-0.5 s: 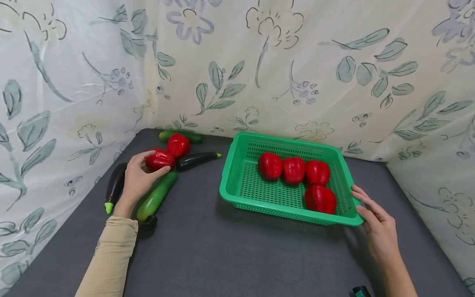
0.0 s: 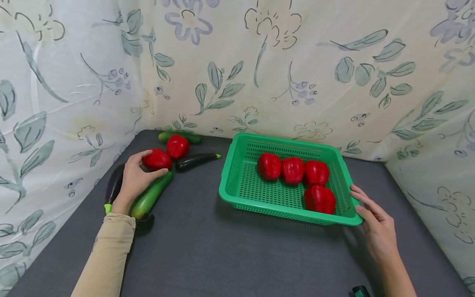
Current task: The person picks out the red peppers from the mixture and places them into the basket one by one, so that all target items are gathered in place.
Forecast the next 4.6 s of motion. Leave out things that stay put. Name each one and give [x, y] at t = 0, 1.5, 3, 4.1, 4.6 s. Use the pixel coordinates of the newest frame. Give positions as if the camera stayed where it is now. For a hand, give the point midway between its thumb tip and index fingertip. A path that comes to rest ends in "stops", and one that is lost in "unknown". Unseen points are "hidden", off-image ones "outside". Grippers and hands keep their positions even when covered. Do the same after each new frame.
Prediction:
red bell pepper: [157, 160] [161, 161] [157, 157] [161, 145] [172, 144]
left hand: [159, 160] [162, 159] [156, 155] [162, 145] [171, 144]

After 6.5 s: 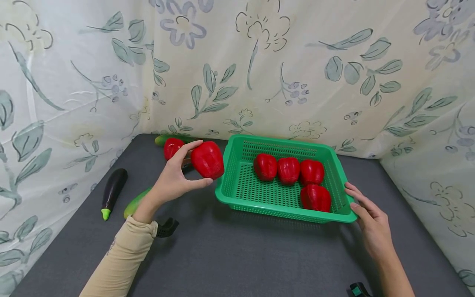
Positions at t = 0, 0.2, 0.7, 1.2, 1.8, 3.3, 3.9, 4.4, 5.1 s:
red bell pepper: [207, 160] [211, 162] [220, 165] [245, 170] [271, 178] [292, 187] [291, 191] stops
left hand: [207, 162] [212, 163] [219, 167] [247, 171] [273, 180] [294, 186] stops

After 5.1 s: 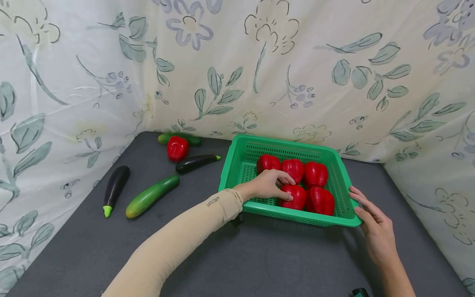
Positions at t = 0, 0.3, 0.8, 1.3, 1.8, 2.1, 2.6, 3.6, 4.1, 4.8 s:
left hand: [296, 193] [296, 194] [297, 193] [297, 192] [294, 184] [274, 170] [201, 136] [171, 140] [176, 145] [174, 151]

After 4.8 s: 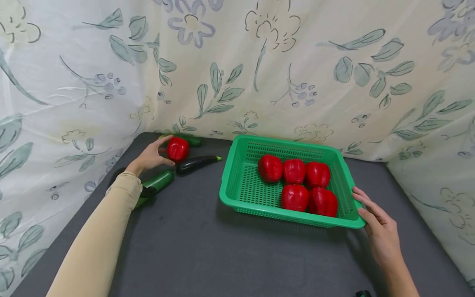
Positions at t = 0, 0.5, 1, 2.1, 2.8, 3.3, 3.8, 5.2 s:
red bell pepper: [178, 149] [178, 149] [178, 148] [176, 149] [167, 145] [173, 145] [184, 145] [231, 162]
left hand: [174, 149] [174, 148] [174, 147] [173, 149] [166, 145] [171, 145] [180, 145] [228, 163]

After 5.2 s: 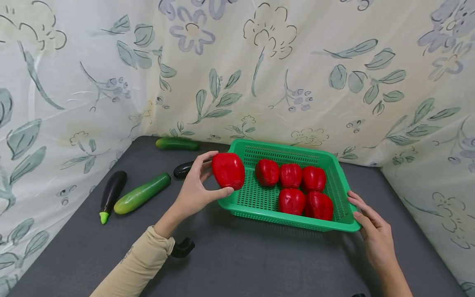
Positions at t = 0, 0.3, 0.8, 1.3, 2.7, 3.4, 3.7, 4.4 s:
red bell pepper: [229, 171] [235, 174] [251, 184] [261, 187] [268, 187] [269, 193] stops
left hand: [225, 171] [232, 173] [252, 182] [263, 187] [271, 186] [273, 192] stops

